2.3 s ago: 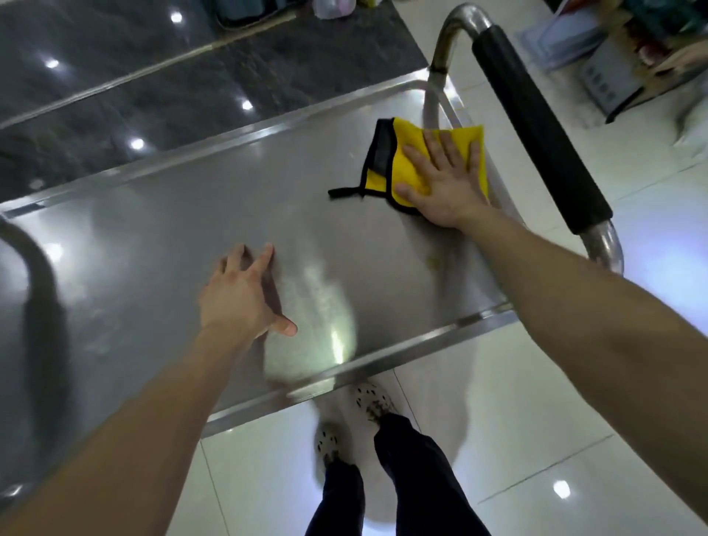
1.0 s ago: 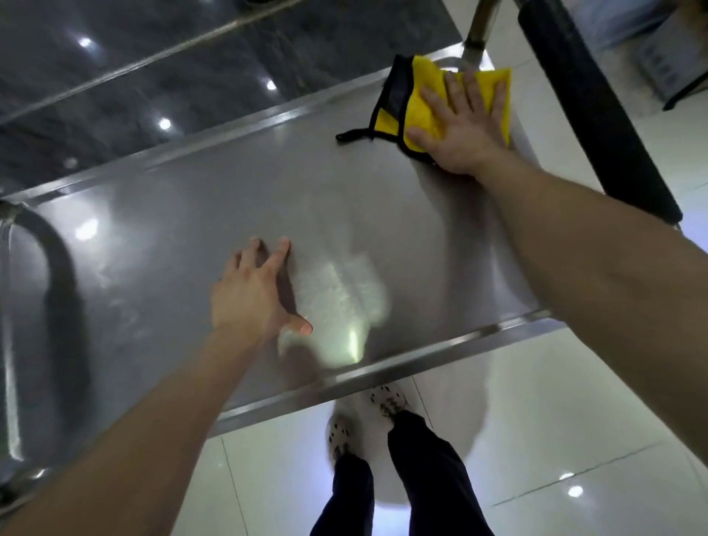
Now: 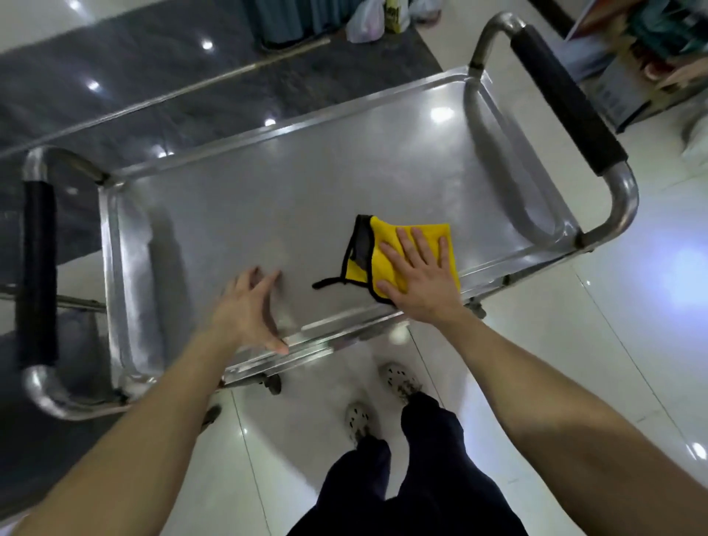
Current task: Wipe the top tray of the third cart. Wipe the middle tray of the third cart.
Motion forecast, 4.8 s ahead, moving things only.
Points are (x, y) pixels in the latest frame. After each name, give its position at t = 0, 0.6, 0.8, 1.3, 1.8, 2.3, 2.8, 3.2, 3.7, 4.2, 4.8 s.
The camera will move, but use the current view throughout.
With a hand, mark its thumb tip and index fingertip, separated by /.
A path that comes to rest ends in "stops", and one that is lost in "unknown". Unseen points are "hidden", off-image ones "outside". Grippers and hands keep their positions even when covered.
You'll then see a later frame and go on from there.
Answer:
yellow cleaning cloth with black trim: (398, 256) (321, 294) (321, 285) (210, 326) (187, 365) (192, 360) (256, 471) outside outside outside outside
left hand: (295, 354)/(275, 268) (195, 337)/(165, 301) (61, 343)/outside (59, 384)/(17, 370) (73, 381)/(17, 368) (181, 399)/(154, 376) (245, 472)/(238, 462) outside outside outside outside
right hand: (382, 280)/(388, 241) (313, 323)/(303, 286) (314, 311)/(304, 274) (199, 360)/(187, 322) (177, 392)/(171, 358) (224, 345)/(234, 339) (251, 453)/(265, 445) (263, 515)/(270, 530) (275, 506)/(283, 496) (267, 486)/(294, 480) (228, 534)/(198, 482)

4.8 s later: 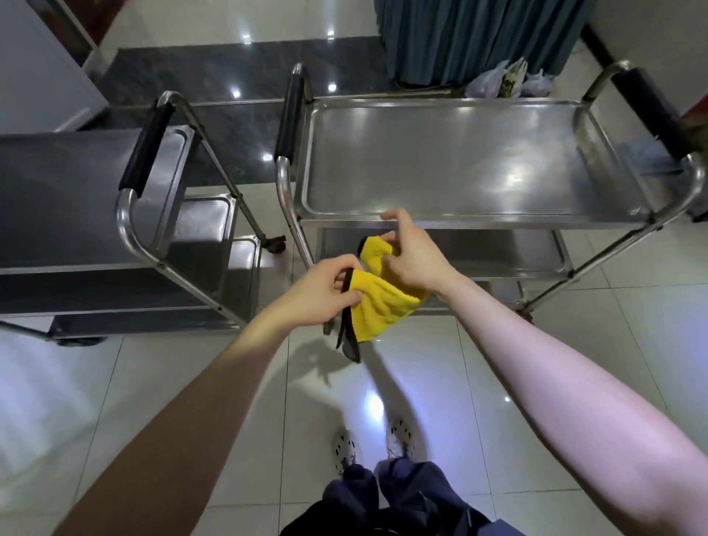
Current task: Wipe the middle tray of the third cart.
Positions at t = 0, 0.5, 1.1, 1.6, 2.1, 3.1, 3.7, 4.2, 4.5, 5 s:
yellow cleaning cloth with black trim: (378, 298) (364, 273) (364, 279) (369, 284) (373, 260) (335, 250) (434, 248) (353, 236) (334, 253) (427, 255)
left hand: (359, 298)/(359, 287) (348, 274)/(348, 259) (345, 264)/(337, 257) (355, 268)/(342, 252) (316, 245)/(315, 254) (309, 254)/(310, 264) (307, 248)/(309, 260) (306, 248)/(307, 260) (306, 249)/(310, 260) (303, 247)/(302, 259)
right hand: (387, 261)/(382, 222) (379, 292)/(387, 279) (378, 262)/(384, 260) (388, 274)/(393, 264) (349, 263)/(356, 245) (314, 254)/(318, 235) (414, 245)/(424, 229) (334, 239)/(340, 221) (316, 258)/(318, 238) (407, 254)/(413, 236)

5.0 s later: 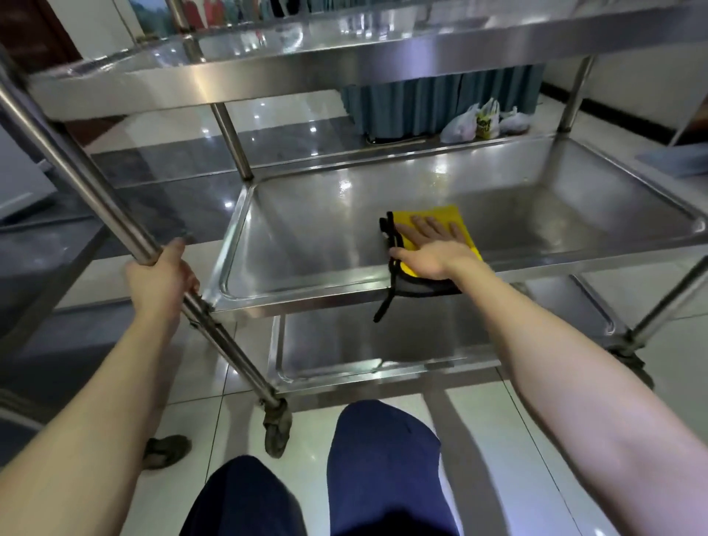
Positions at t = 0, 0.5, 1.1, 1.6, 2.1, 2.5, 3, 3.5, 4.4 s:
yellow cleaning cloth with black trim: (431, 248) (360, 235) (312, 269) (402, 259) (432, 253) (522, 242) (486, 220) (609, 201) (603, 226)
left hand: (180, 242)/(177, 266) (181, 247)/(181, 266) (181, 245)/(174, 266) (248, 273)/(237, 258) (334, 274)/(334, 268) (387, 249)/(371, 239) (427, 241)/(416, 240) (426, 245)/(416, 241) (419, 247)/(413, 244)
right hand: (393, 248)/(400, 223) (321, 232)/(337, 210) (277, 276)/(281, 248) (365, 261)/(368, 233) (406, 257)/(400, 231) (487, 240)/(484, 214) (457, 219)/(456, 197) (577, 195)/(577, 180) (577, 227)/(568, 202)

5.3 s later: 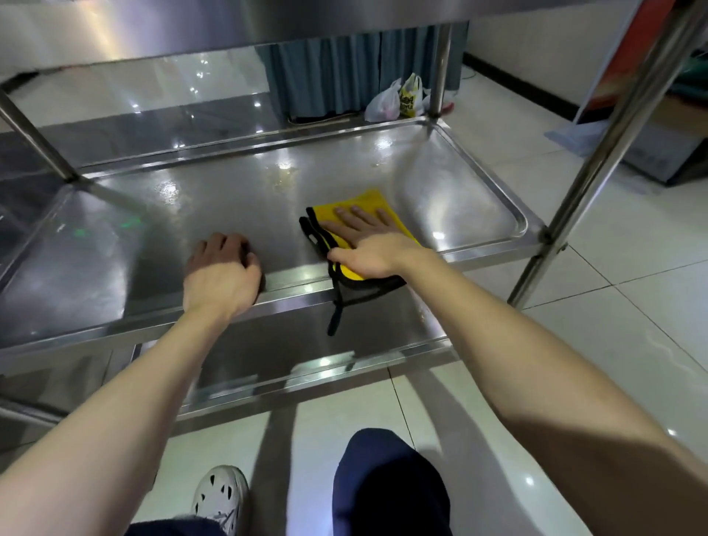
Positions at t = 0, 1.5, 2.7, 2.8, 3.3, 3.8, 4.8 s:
yellow cleaning cloth with black trim: (361, 240) (334, 229) (167, 241) (126, 247) (38, 318) (185, 297) (184, 333)
left hand: (248, 260)/(245, 258) (117, 279)/(115, 276) outside outside outside outside (31, 447)/(41, 393)
right hand: (331, 249)/(324, 218) (296, 239)/(296, 208) (118, 250)/(135, 220) (75, 256)/(92, 227) outside (160, 337)/(143, 287) (163, 329)/(149, 303)

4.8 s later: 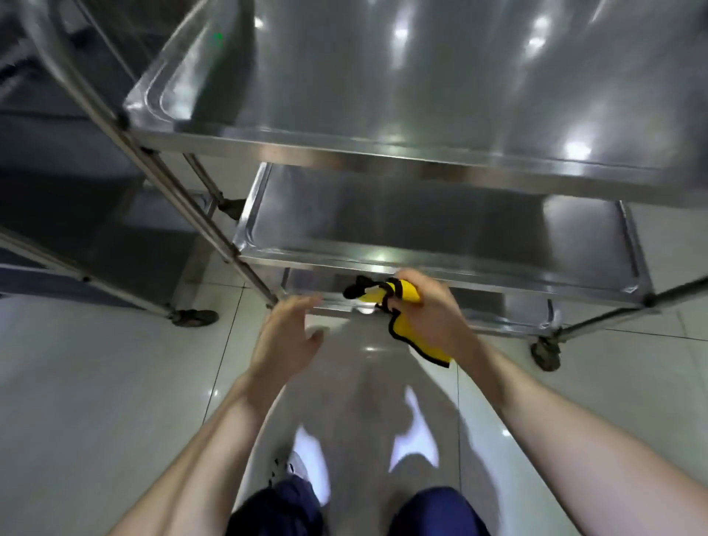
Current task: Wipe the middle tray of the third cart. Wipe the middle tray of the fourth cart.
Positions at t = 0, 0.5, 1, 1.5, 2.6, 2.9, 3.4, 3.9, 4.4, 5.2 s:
yellow cleaning cloth with black trim: (407, 312) (664, 527) hidden outside outside outside outside outside outside (544, 122)
left hand: (318, 336)/(316, 307) outside/(621, 528) unknown
right hand: (394, 303)/(390, 286) outside/(659, 455) unknown

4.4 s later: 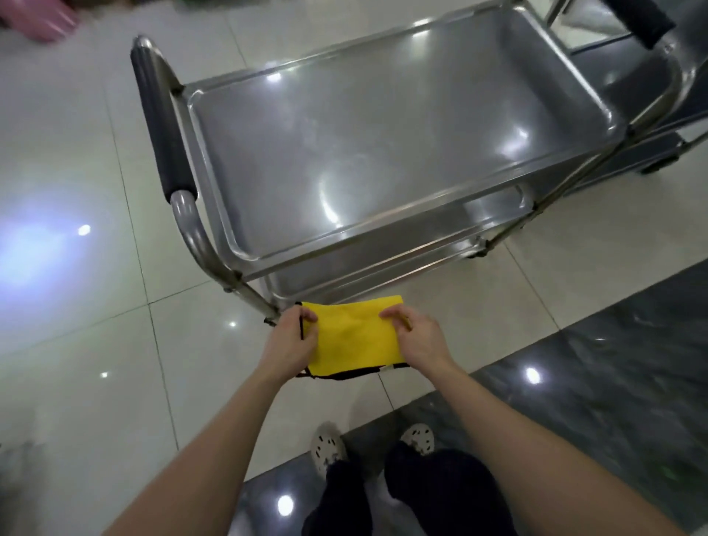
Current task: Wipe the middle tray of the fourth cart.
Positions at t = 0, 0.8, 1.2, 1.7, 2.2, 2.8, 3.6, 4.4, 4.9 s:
yellow cleaning cloth with black trim: (353, 337) (325, 271) (323, 272) (323, 268) (312, 242) (287, 259) (371, 206) (290, 270) (374, 243)
left hand: (316, 327)/(315, 318) (310, 302)/(303, 295) (282, 303)/(255, 309) (261, 281)/(266, 300) (257, 282)/(258, 298) (256, 283)/(256, 296) (257, 285)/(258, 295) (259, 285)/(262, 299) (263, 294)/(242, 307)
right hand: (395, 317)/(380, 316) (353, 278)/(351, 269) (315, 276)/(318, 265) (305, 284)/(303, 258) (289, 257)/(291, 230) (263, 279)/(259, 254) (346, 217)/(351, 193) (273, 292)/(265, 269) (355, 255)/(356, 231)

